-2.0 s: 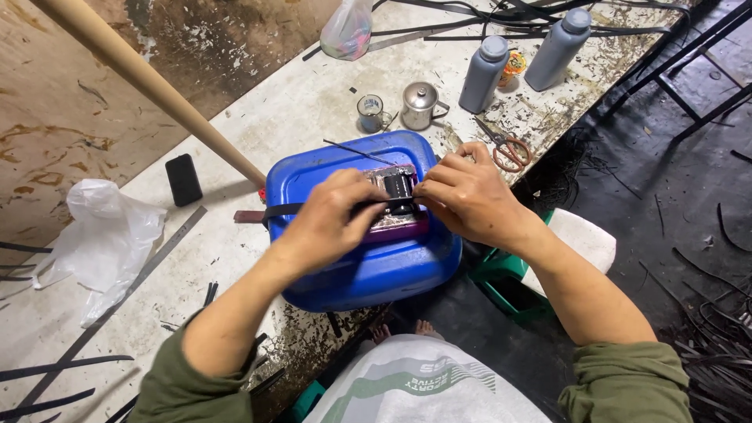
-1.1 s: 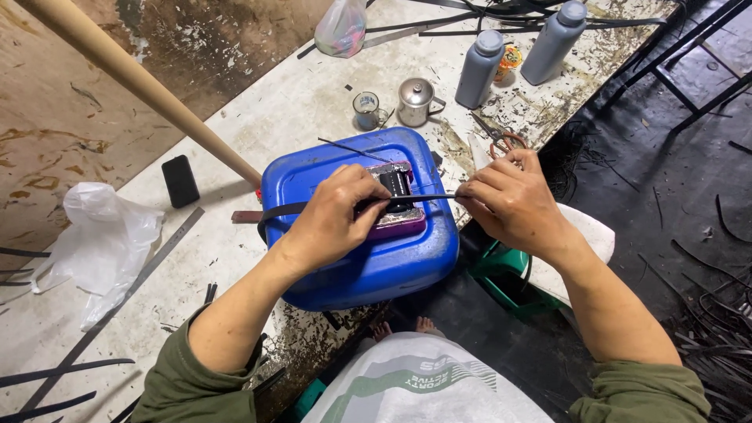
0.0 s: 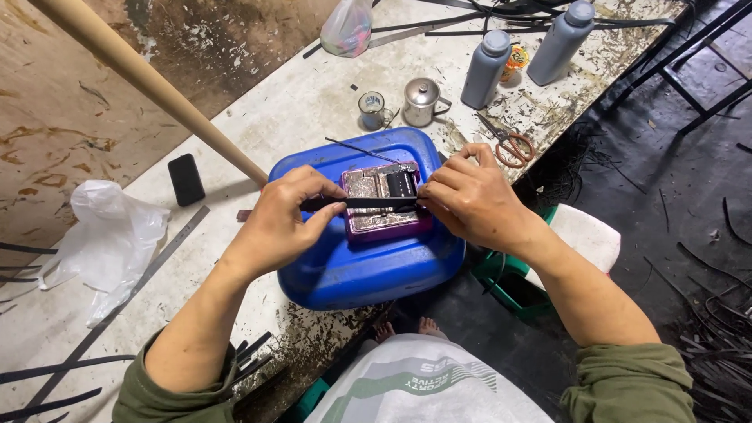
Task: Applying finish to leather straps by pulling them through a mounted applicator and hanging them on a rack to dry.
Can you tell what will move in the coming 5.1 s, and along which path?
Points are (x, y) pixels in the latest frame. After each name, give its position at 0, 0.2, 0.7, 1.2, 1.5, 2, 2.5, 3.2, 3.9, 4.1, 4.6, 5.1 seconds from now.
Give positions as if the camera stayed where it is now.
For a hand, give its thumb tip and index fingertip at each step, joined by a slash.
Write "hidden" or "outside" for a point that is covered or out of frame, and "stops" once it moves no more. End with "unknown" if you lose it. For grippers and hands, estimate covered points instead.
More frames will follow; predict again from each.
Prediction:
black leather strap: (378, 202) (384, 201) (413, 198) (419, 197) (412, 197) (386, 200) (412, 197) (422, 195) (383, 200) (383, 199) (412, 198) (422, 197)
left hand: (340, 206)/(345, 196) (347, 204)/(351, 196) (381, 203)/(386, 195) (397, 204)/(405, 195) (400, 204)/(408, 196) (345, 203)/(353, 194) (380, 203)/(386, 195) (400, 203)/(408, 196) (348, 203)/(354, 194) (346, 202)/(352, 194) (383, 201)/(389, 192) (406, 201)/(412, 194)
right hand: (419, 194)/(429, 195) (425, 195)/(434, 197) (457, 198)/(464, 201) (453, 205)/(460, 200) (422, 193)/(430, 194) (435, 192)/(443, 194) (466, 196)/(471, 197) (458, 202)/(464, 198) (419, 194)/(429, 194) (426, 194)/(435, 195) (459, 197)/(465, 199) (455, 204)/(461, 198)

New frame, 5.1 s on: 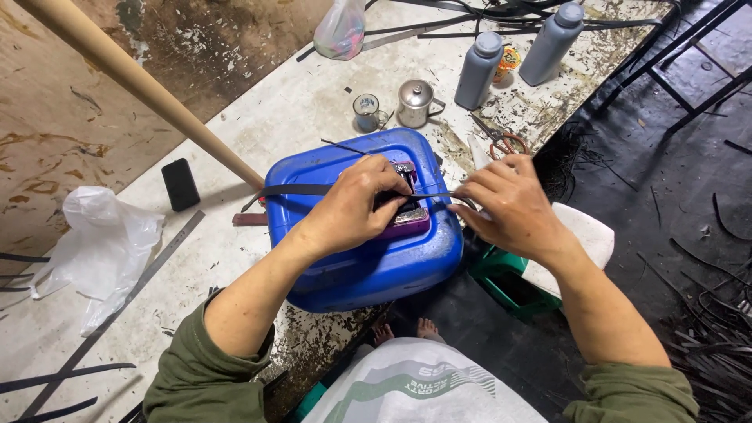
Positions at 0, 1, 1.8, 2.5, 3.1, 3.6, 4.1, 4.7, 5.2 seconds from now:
black leather strap: (418, 196) (390, 198) (417, 198) (384, 197) (414, 198) (410, 199) (389, 196) (415, 198) (407, 198)
left hand: (403, 200)/(409, 193) (361, 201)/(367, 191) (401, 202)/(408, 196) (353, 198)/(361, 189) (391, 201)/(398, 195) (404, 201)/(408, 196) (365, 199)/(371, 191) (397, 201)/(402, 195) (395, 201)/(399, 195)
right hand: (451, 203)/(457, 196) (433, 194)/(441, 196) (456, 205)/(463, 200) (421, 193)/(430, 195) (454, 199)/(462, 200) (421, 197)/(425, 194) (424, 190)/(432, 193) (449, 199)/(456, 197) (416, 192)/(425, 193)

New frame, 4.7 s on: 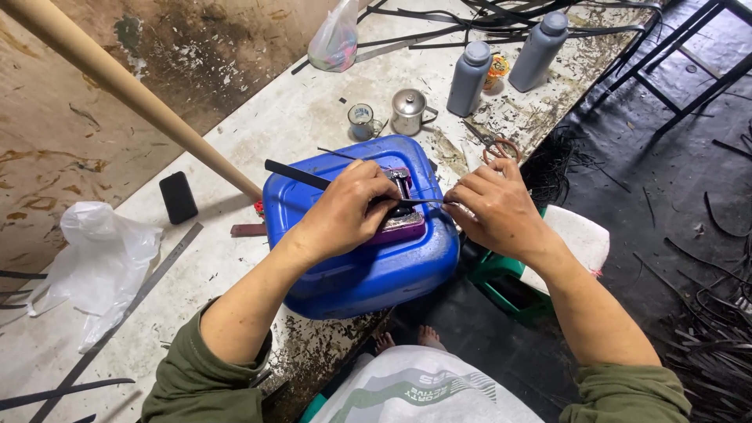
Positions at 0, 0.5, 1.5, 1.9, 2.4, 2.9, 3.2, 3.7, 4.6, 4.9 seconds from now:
black leather strap: (411, 202) (404, 203) (407, 203) (391, 200) (406, 198) (423, 192) (434, 188) (454, 179) (444, 159) (439, 154)
left hand: (394, 206)/(399, 200) (393, 205)/(396, 199) (397, 205)/(402, 200) (362, 200)/(368, 195) (373, 203)/(380, 200) (380, 198)/(387, 197) (390, 196)/(395, 193) (410, 189)/(415, 187) (408, 181)/(415, 175) (412, 180)/(412, 173)
right hand: (445, 203)/(452, 201) (412, 196)/(422, 197) (417, 200)/(417, 197) (419, 193)/(429, 195) (438, 188)/(448, 190) (461, 180)/(470, 185) (476, 173)/(483, 182) (497, 160)/(506, 169) (514, 108)/(514, 141) (507, 108)/(507, 139)

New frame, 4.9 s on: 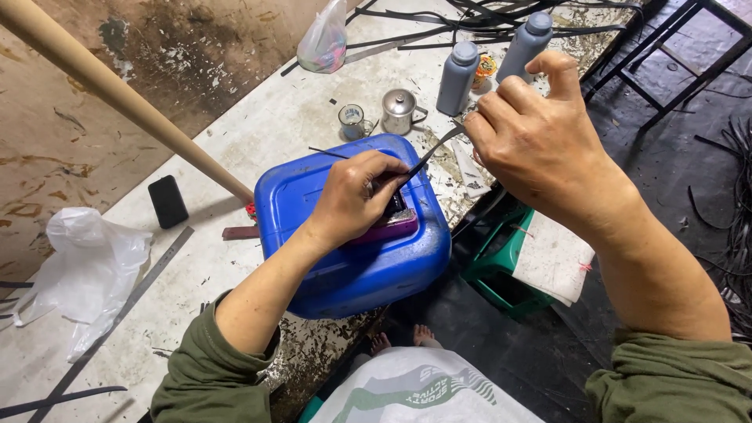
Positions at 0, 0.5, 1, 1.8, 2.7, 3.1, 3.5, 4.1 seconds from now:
black leather strap: (432, 152) (426, 146) (432, 142) (499, 181) (486, 268) (467, 284) (459, 307) (452, 323)
left hand: (406, 178)/(406, 171) (403, 178)/(403, 171) (410, 177)/(409, 169) (480, 206)/(476, 204) (489, 272)/(491, 271) (472, 289)/(475, 288) (453, 315)/(456, 314) (442, 330)/(442, 326)
right hand: (498, 104)/(499, 135) (480, 101)/(482, 138) (485, 105)/(486, 140) (553, 188)/(556, 194) (550, 293)/(546, 287) (529, 293)/(531, 293) (521, 304)/(523, 299) (515, 306)/(517, 304)

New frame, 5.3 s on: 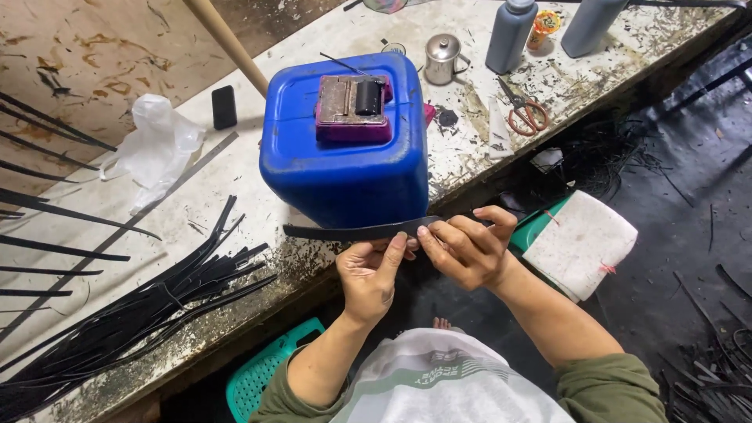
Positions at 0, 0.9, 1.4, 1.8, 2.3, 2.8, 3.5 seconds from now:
black leather strap: (376, 233) (356, 262) (356, 267) (373, 265) (368, 268) (355, 262) (352, 269)
left hand: (406, 238)/(409, 240) (332, 279)/(334, 279) (324, 288)/(326, 284) (373, 287)/(372, 279) (371, 279)/(376, 279) (323, 286)/(324, 284) (338, 285)/(343, 286)
right hand: (425, 232)/(420, 238) (442, 233)/(438, 240) (442, 242)/(434, 252) (421, 248)/(412, 262) (413, 258)/(401, 261) (418, 248)/(412, 251) (407, 252)/(402, 253)

